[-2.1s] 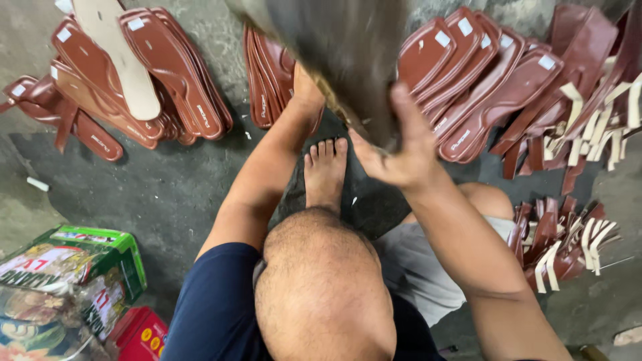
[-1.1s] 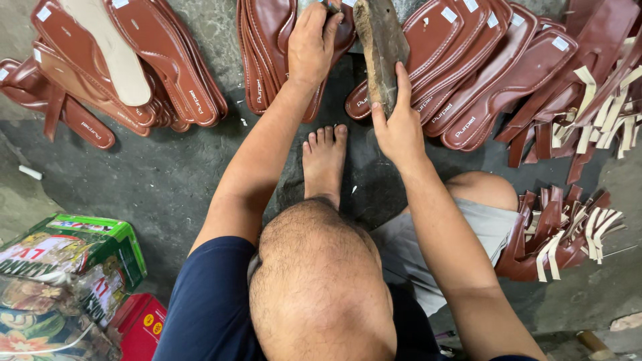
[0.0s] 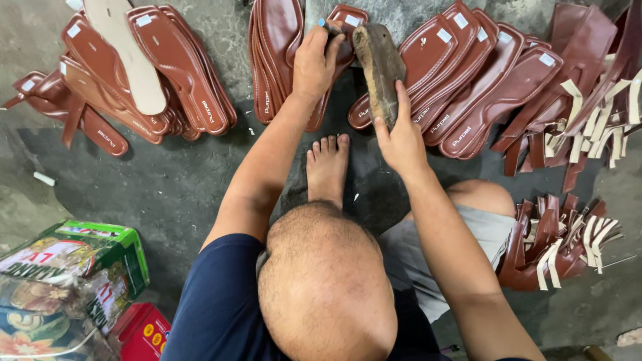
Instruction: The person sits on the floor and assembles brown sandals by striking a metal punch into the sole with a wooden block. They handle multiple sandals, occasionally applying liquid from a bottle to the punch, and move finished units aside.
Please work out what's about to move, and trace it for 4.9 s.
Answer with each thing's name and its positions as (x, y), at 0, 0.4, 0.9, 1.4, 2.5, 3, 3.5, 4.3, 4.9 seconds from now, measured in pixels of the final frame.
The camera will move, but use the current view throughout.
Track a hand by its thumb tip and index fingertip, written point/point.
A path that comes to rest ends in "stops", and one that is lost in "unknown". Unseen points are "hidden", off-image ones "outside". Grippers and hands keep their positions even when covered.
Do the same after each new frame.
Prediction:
worn wooden block: (379, 72) (380, 71) (362, 56) (389, 67) (392, 77) (402, 69) (394, 76) (392, 79) (347, 54)
metal punch with blue band: (329, 27) (336, 29) (325, 23) (314, 17) (185, 69) (288, 32) (319, 32) (330, 37) (330, 36)
brown sandal sole: (336, 60) (336, 60) (335, 62) (334, 64) (213, 83) (192, 82) stops
brown sandal sole: (281, 52) (281, 52) (281, 52) (281, 52) (281, 52) (302, 55) (327, 69) stops
left hand: (340, 38)/(336, 29) (343, 38)/(340, 27) (336, 50)/(337, 34) (329, 29)/(324, 17) (202, 68)/(191, 65) (299, 46)/(287, 40) (329, 49)/(321, 43) (341, 50)/(333, 44) (338, 68)/(338, 49)
right hand: (379, 119)/(403, 80) (378, 117)/(403, 80) (369, 107)/(401, 59) (382, 117)/(410, 79) (385, 124)/(412, 79) (395, 119)/(423, 79) (393, 124)/(416, 84) (392, 126)/(413, 85) (359, 109)/(375, 55)

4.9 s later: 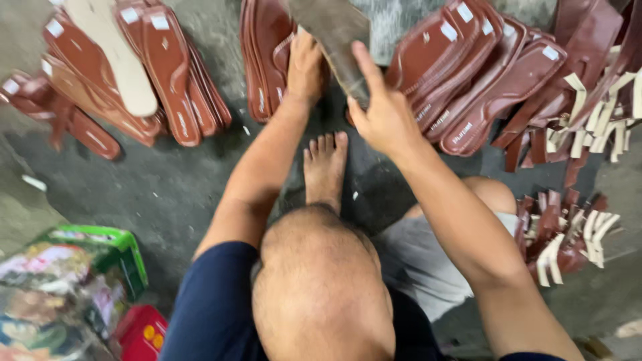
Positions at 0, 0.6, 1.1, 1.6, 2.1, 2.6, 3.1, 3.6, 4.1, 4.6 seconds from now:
worn wooden block: (336, 40) (380, 58) (380, 59) (379, 55) (377, 62) (381, 76) (379, 74) stops
metal punch with blue band: (319, 19) (318, 18) (320, 19) (313, 15) (305, 11) (273, 23) (243, 34) (288, 19) (315, 19) (318, 24)
brown sandal sole: (317, 55) (317, 55) (317, 55) (320, 54) (322, 54) (276, 71) (166, 79) stops
brown sandal sole: (274, 50) (274, 50) (274, 50) (274, 50) (274, 50) (274, 50) (274, 50) (288, 58) (310, 57) (301, 68)
left hand: (330, 53)/(329, 32) (330, 27)/(326, 17) (336, 30)/(330, 22) (333, 42)/(331, 27) (321, 26)/(312, 23) (272, 67)/(262, 60) (252, 56)/(238, 44) (288, 41)/(281, 29) (316, 38)/(312, 30) (326, 35)/(318, 25)
right hand: (350, 100)/(366, 41) (379, 111)/(404, 66) (378, 111)/(404, 66) (369, 105)/(414, 56) (375, 110)/(403, 66) (379, 122)/(404, 79) stops

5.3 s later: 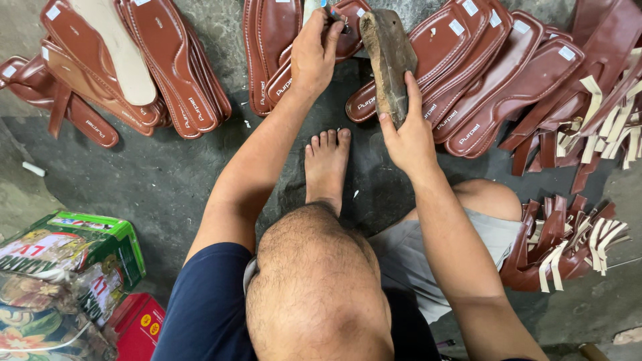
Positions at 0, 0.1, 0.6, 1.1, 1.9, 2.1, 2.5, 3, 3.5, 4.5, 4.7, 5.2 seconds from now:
metal punch with blue band: (332, 13) (329, 10) (352, 80) (357, 99) (358, 103) (353, 109) (363, 145) (364, 112) (363, 129) (335, 76) (327, 31) (331, 25)
left hand: (338, 24)/(334, 16) (336, 21)/(334, 14) (356, 90)/(360, 76) (353, 106)/(366, 89) (351, 108)/(366, 95) (353, 121)/(360, 102) (380, 154)/(374, 132) (350, 111)/(372, 104) (374, 143)/(382, 109) (346, 93)/(343, 62) (337, 43)/(332, 24) (334, 34)/(333, 23)
right hand: (385, 115)/(413, 70) (385, 115)/(414, 71) (386, 115)/(392, 101) (405, 132)/(407, 133) (395, 142)/(425, 121) (402, 142)/(434, 124) (414, 146)/(452, 137) (543, 119)/(537, 117) (398, 152)/(419, 113) (397, 113)/(430, 76) (374, 129)/(418, 89) (387, 127)/(415, 81)

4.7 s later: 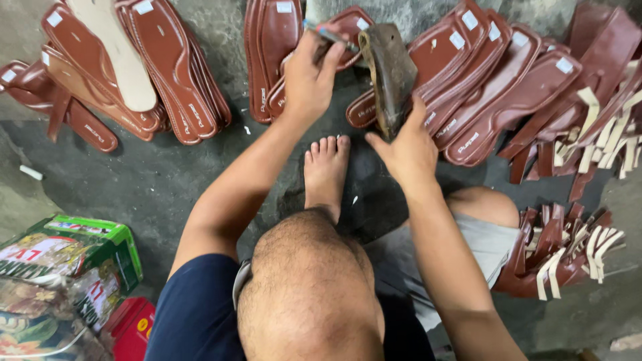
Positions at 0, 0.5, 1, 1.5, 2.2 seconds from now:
worn wooden block: (389, 76) (393, 79) (390, 81) (348, 51) (392, 59)
metal punch with blue band: (330, 35) (334, 29) (333, 27) (332, 24) (329, 20)
left hand: (340, 47)/(335, 28) (337, 38)/(336, 28) (339, 37)/(338, 28) (341, 62)/(337, 37) (338, 31)/(336, 23)
right hand: (376, 133)/(420, 93) (389, 131)/(417, 86) (387, 137)/(414, 85) (362, 98)/(384, 39) (387, 109)/(414, 64)

